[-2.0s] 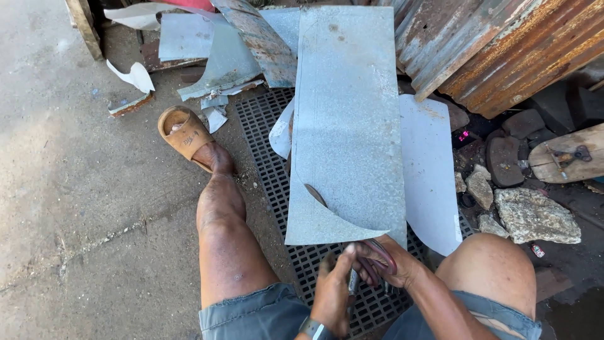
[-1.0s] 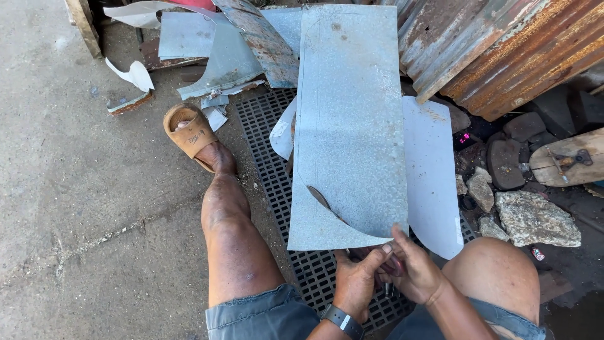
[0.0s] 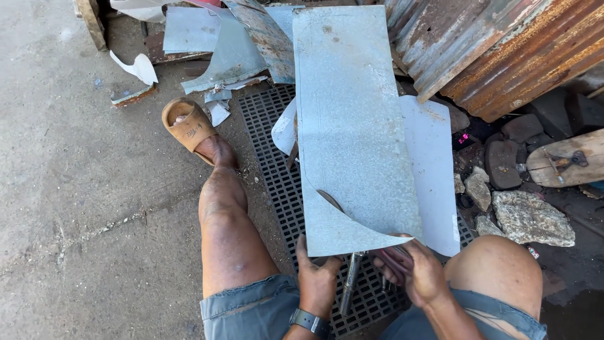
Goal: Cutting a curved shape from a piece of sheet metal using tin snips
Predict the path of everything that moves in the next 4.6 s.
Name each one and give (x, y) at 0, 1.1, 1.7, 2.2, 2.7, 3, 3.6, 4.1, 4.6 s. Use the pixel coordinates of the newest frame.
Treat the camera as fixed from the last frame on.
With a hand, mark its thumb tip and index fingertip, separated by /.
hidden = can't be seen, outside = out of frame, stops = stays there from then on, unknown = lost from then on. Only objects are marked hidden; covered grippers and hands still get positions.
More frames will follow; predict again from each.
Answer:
large galvanized metal sheet: (355, 132) (353, 133) (358, 135) (361, 133) (359, 129) (355, 131) (360, 145) (374, 145) (377, 147)
tin snips with dark red handles: (376, 253) (364, 241) (371, 249) (376, 258) (376, 260) (380, 258) (373, 270) (368, 277) (369, 278)
left hand: (336, 262)/(300, 237) (330, 239)/(317, 220) (363, 251)/(348, 245) (372, 242)/(381, 250) (375, 245)/(375, 245) (376, 246)/(372, 241) (289, 232)/(306, 227) (322, 219)/(309, 208) (357, 292)/(326, 233)
right hand: (407, 237)/(382, 235) (378, 241)/(368, 244) (377, 246)/(372, 254) (377, 254)/(369, 251) (406, 228)/(370, 239) (395, 239)/(379, 240) (396, 258)/(374, 264) (388, 262)/(362, 272) (379, 270)/(364, 272)

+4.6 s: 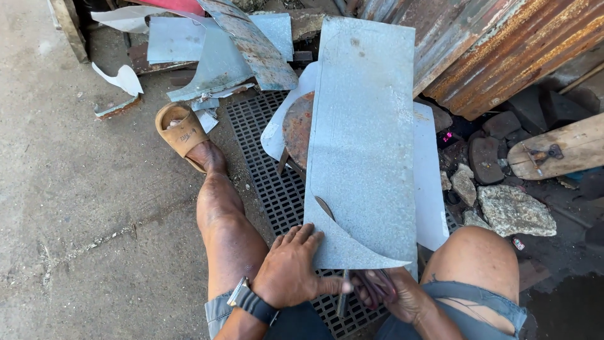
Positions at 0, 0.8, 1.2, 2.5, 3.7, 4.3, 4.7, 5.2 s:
large galvanized metal sheet: (363, 146) (358, 138) (363, 136) (361, 141) (356, 132) (352, 130) stops
tin snips with dark red handles: (362, 276) (356, 259) (360, 259) (364, 267) (376, 236) (374, 237) (366, 232) (381, 249)
left hand: (350, 290)/(318, 233) (326, 252)/(316, 231) (348, 261)/(342, 253) (362, 250)/(353, 245) (335, 241)/(332, 218) (335, 237)/(330, 221) (336, 238)/(330, 223) (352, 250)/(334, 237)
right hand: (371, 267)/(357, 269) (359, 257)/(355, 265) (360, 254)/(355, 261) (373, 269)/(368, 266) (416, 233)/(384, 234) (390, 241)/(379, 238) (380, 235)/(368, 235) (382, 239)/(374, 244)

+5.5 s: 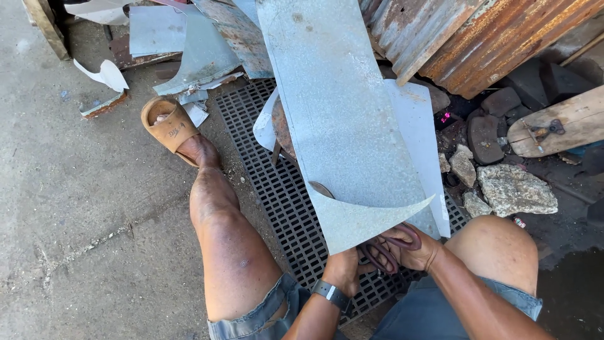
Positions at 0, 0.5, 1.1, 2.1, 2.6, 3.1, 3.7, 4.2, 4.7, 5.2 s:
large galvanized metal sheet: (340, 115) (333, 113) (323, 113) (328, 114) (333, 130) (336, 134) (334, 133) (334, 134) (339, 134) (341, 132)
tin snips with dark red handles: (376, 242) (381, 241) (381, 240) (381, 251) (370, 251) (367, 252) (361, 250) (354, 244) (356, 252) (360, 262)
left hand: (361, 234)/(350, 225) (378, 224)/(358, 215) (379, 222)/(351, 211) (381, 225)/(340, 208) (353, 249)/(309, 225) (336, 255)/(330, 228) (344, 252)/(336, 227) (334, 245)/(329, 228) (341, 246)/(333, 227) (350, 256)/(329, 226)
right hand: (381, 222)/(373, 240) (382, 231)/(379, 243) (381, 229)/(379, 241) (381, 243)/(380, 251) (373, 246)/(366, 245) (393, 248)/(365, 247) (373, 253)/(351, 256) (376, 252)/(352, 253) (366, 260)/(349, 264) (363, 260)/(355, 275)

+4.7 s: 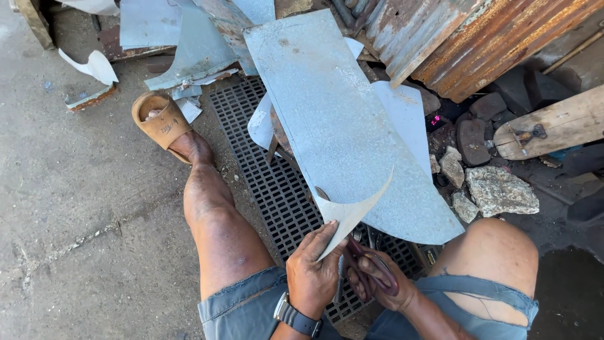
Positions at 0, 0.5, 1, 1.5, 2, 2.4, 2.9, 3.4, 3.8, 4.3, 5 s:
large galvanized metal sheet: (342, 132) (343, 130) (347, 128) (345, 131) (345, 129) (333, 122) (328, 118) (326, 130) (329, 122) (324, 123) (332, 129)
tin snips with dark red handles: (355, 249) (359, 259) (360, 261) (359, 264) (355, 269) (353, 249) (346, 246) (346, 243) (356, 251) (354, 256) (349, 262)
left hand: (343, 243)/(334, 224) (351, 253)/(330, 223) (357, 241)/(359, 239) (353, 243)/(354, 246) (352, 240)/(351, 246) (335, 243)/(327, 217) (323, 239)/(320, 215) (328, 240)/(324, 219) (340, 240)/(336, 227) (349, 237)/(347, 237) (348, 239)/(306, 221)
right hand: (365, 257)/(348, 261) (362, 257)/(354, 272) (355, 262)/(341, 253) (379, 250)/(352, 264) (356, 264)/(344, 265) (362, 260)/(351, 244) (372, 262)/(350, 243) (354, 254)/(342, 242) (355, 253)/(344, 245) (376, 240)/(345, 246) (353, 262)/(344, 249)

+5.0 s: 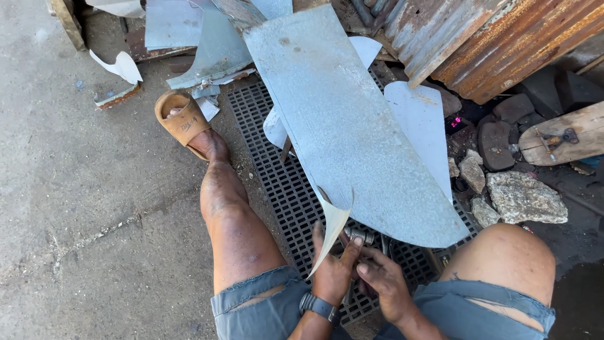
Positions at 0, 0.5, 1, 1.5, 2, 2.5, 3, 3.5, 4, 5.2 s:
large galvanized metal sheet: (344, 130) (348, 135) (339, 130) (341, 127) (364, 140) (367, 142) (361, 136) (358, 138) (352, 132) (349, 127)
tin snips with dark red handles: (359, 266) (350, 247) (351, 242) (349, 248) (348, 251) (354, 244) (355, 240) (352, 240) stops
left hand: (358, 243)/(316, 222) (320, 237)/(330, 247) (297, 228)/(311, 229) (282, 227)/(301, 218) (281, 214)/(305, 204) (309, 202)/(314, 199) (304, 199)/(307, 196) (293, 195)/(308, 195) (295, 197)/(302, 194) (355, 232)/(347, 222)
right hand: (363, 267)/(354, 252) (368, 273)/(357, 250) (362, 260)/(355, 247) (357, 269)/(351, 254) (352, 275)/(349, 263) (368, 261)/(353, 257) (383, 251)/(354, 250) (372, 259)/(352, 252) (360, 267)/(358, 254) (358, 265)/(352, 253)

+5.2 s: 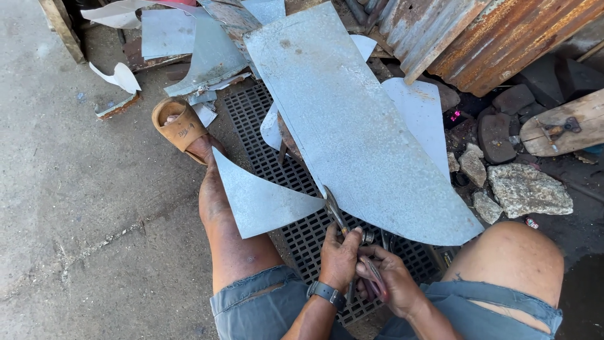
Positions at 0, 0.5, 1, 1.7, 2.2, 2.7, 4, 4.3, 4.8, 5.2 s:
tin snips with dark red handles: (351, 242) (352, 243) (353, 247) (351, 244) (349, 241) (351, 240) (352, 239) (342, 245) stops
left hand: (356, 232)/(349, 223) (358, 233)/(342, 222) (351, 224)/(322, 215) (311, 201)/(322, 204) (306, 202)/(318, 209) (357, 221)/(345, 219) (352, 220)/(348, 212) (344, 223)/(340, 217) (337, 222)/(336, 216) (339, 224)/(337, 216)
right hand: (360, 265)/(354, 254) (373, 249)/(354, 272) (368, 255)/(353, 266) (364, 269)/(357, 251) (355, 257)/(349, 245) (361, 254)/(351, 248) (367, 257)/(353, 243) (359, 259)/(339, 244) (344, 271)/(334, 260) (347, 269)/(334, 250)

